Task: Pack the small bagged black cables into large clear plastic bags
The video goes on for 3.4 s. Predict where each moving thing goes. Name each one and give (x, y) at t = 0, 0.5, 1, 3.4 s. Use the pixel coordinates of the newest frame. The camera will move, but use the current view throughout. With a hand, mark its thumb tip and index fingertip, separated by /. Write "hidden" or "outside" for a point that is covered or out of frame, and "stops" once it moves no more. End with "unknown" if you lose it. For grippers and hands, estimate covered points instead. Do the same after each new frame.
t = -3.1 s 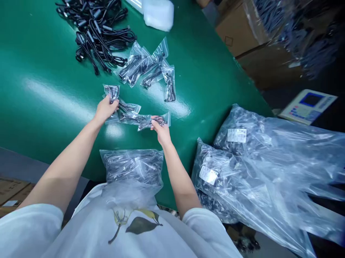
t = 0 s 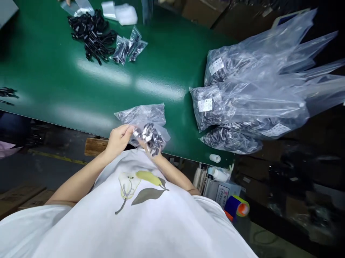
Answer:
left hand: (133, 126)/(137, 131) (133, 123)/(140, 123) (139, 122)/(146, 116) unknown

